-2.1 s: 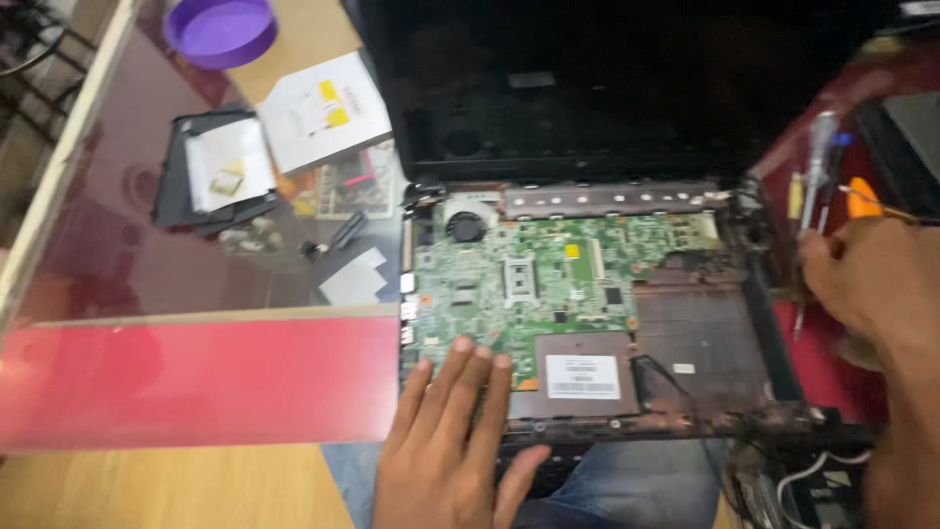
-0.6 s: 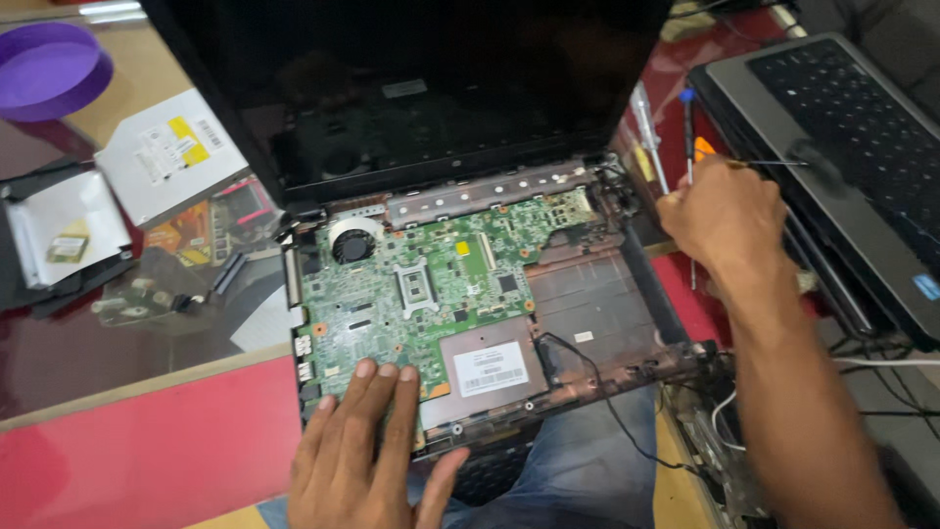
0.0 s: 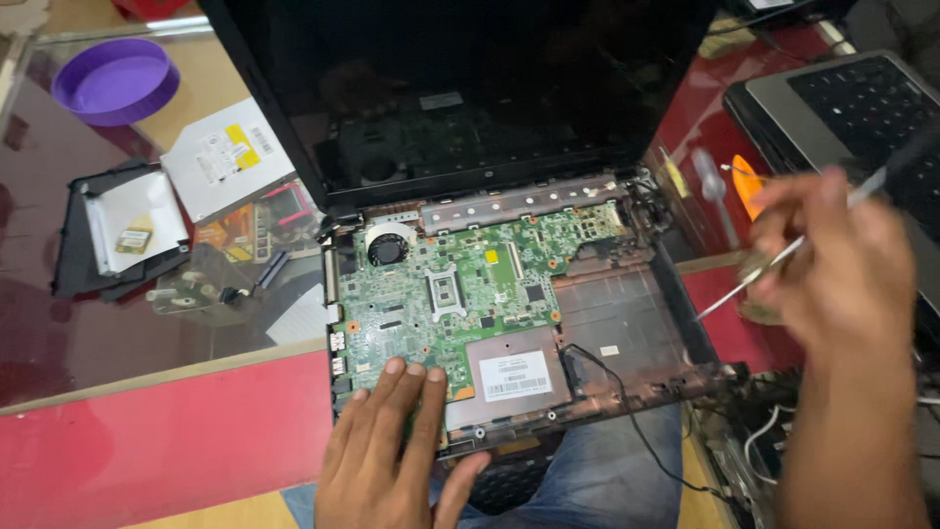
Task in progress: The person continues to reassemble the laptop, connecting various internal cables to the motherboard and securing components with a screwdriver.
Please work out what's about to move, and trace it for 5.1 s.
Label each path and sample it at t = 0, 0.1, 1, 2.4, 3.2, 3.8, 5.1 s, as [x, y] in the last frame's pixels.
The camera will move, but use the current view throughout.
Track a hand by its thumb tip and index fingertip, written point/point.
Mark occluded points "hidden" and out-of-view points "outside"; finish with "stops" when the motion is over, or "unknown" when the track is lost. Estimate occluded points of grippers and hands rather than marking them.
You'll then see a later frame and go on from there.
black screwdriver with blue cap: [855, 197] [778, 287] [628, 418] [622, 409] [774, 364] [873, 254] [772, 272]
clear-handled tester screwdriver: [718, 203] [694, 243] [670, 259] [658, 253] [703, 221] [704, 223] [715, 224]
left hand: [490, 451]/[441, 375] [493, 461]/[443, 373] [476, 464]/[429, 407] [214, 315]/[206, 307] [529, 283]/[549, 280] [529, 285]/[543, 282] [527, 275]/[528, 269]
right hand: [827, 169]/[763, 204] [733, 280]/[702, 284] [575, 393]/[587, 375] [577, 375]/[581, 374] [773, 328]/[681, 254] [737, 267]/[720, 268] [621, 272]/[604, 265]

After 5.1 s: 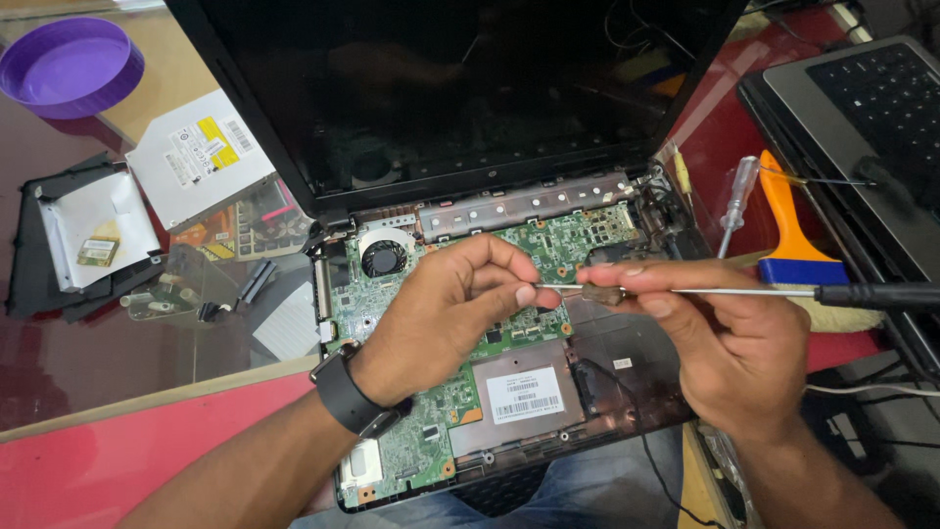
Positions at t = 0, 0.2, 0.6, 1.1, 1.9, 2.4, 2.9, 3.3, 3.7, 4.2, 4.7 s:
black screwdriver with blue cap: [812, 294] [794, 271] [735, 217] [661, 214] [642, 231] [648, 232] [693, 133] [640, 138] [703, 92] [653, 186] [676, 217]
left hand: [536, 290]/[537, 283] [544, 307]/[549, 299] [543, 322]/[568, 315] [528, 328]/[574, 323] [525, 314]/[564, 307] [548, 279]/[558, 280] [792, 190]/[770, 56] [672, 34]/[772, 23] [771, 138]/[716, 105] [612, 288]/[612, 262] [607, 306]/[601, 295]
right hand: [643, 290]/[623, 281] [625, 287]/[613, 280] [616, 275]/[602, 271] [600, 283]/[583, 278] [572, 305]/[601, 311] [573, 304]/[607, 306] [575, 302]/[614, 308] [592, 292]/[579, 279] [583, 290]/[613, 300] [582, 279]/[611, 288] [784, 140]/[780, 7]

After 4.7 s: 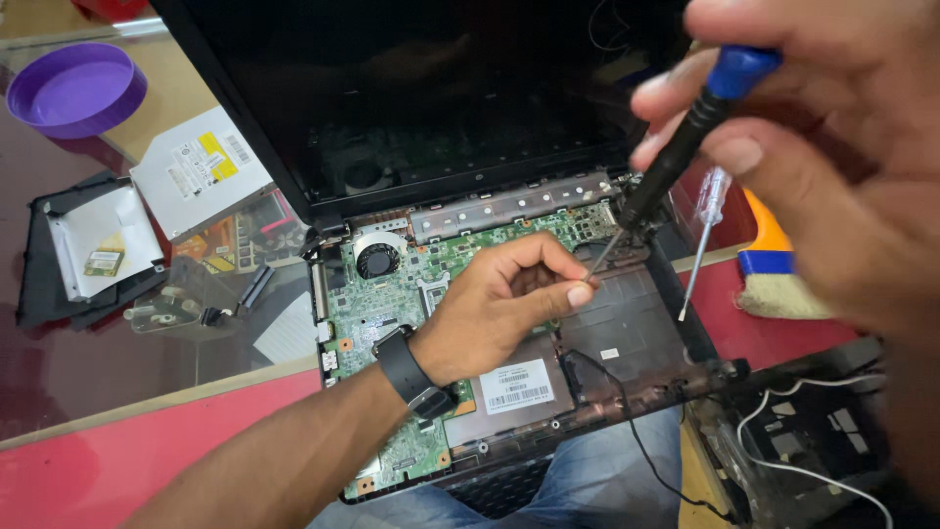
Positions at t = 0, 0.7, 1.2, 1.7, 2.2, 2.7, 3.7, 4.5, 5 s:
black screwdriver with blue cap: [639, 206] [650, 211] [640, 216] [630, 221] [612, 201] [615, 207] [621, 215] stops
left hand: [587, 296]/[582, 286] [587, 296]/[586, 291] [588, 291]/[577, 291] [587, 292]/[574, 292] [586, 293]/[565, 300] [584, 285]/[572, 280] [590, 294]/[577, 289] [587, 292]/[575, 298] [588, 290]/[577, 298]
right hand: [728, 132]/[714, 16] [761, 177]/[667, 123] unknown

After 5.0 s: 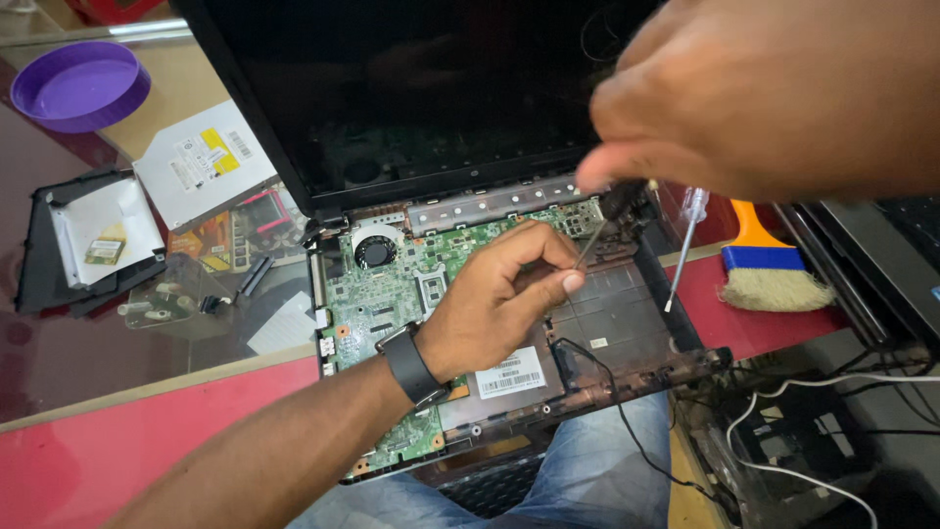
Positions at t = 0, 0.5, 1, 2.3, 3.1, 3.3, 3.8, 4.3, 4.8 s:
black screwdriver with blue cap: [614, 206] [599, 194] [601, 203] [611, 188] [620, 207] [621, 228] [620, 236] [613, 226] [632, 212]
left hand: [580, 273]/[569, 281] [579, 270]/[568, 278] [585, 279]/[568, 289] [582, 266]/[585, 256] [588, 274]/[580, 281] [594, 273]/[588, 285] [588, 273]/[594, 287] [586, 274]/[588, 283] [555, 262]/[583, 261]
right hand: [598, 194]/[665, 155] [589, 182]/[625, 135] [635, 221]/[616, 159] [703, 218]/[606, 160] [639, 212]/[680, 178] [637, 231]/[708, 181] [626, 233]/[724, 180] [618, 222]/[718, 183] [641, 177]/[667, 167]

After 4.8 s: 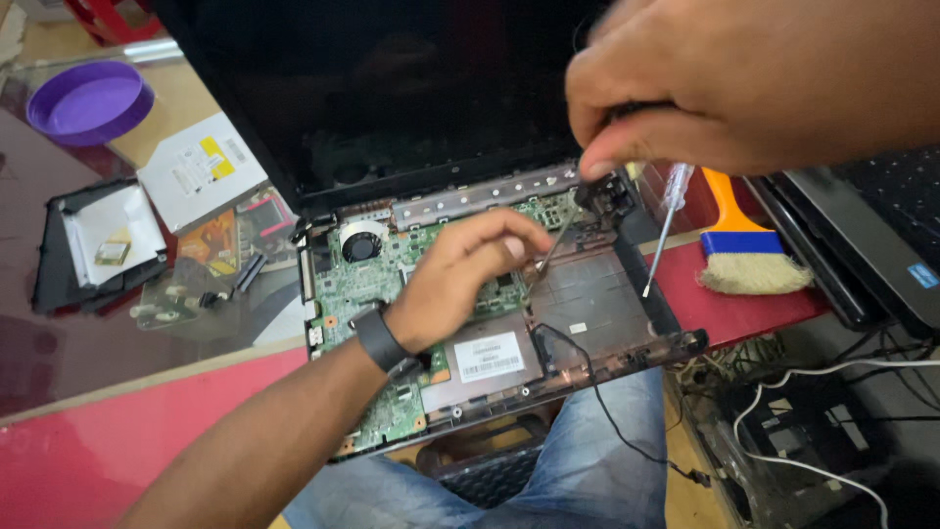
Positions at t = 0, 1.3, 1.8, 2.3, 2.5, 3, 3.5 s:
black screwdriver with blue cap: [585, 195] [705, 281] [687, 310] [702, 309] stops
left hand: [522, 248]/[549, 246] [410, 165]/[483, 172] [366, 148]/[410, 175] [423, 459]/[437, 382] [422, 455]/[439, 377] [421, 463]/[440, 390] [504, 388]/[490, 324]
right hand: [589, 161]/[615, 151] [715, 333]/[736, 302] [675, 377]/[681, 334] [681, 366]/[685, 332] [677, 360]/[685, 326] [674, 363]/[693, 338] [675, 365]/[677, 332]

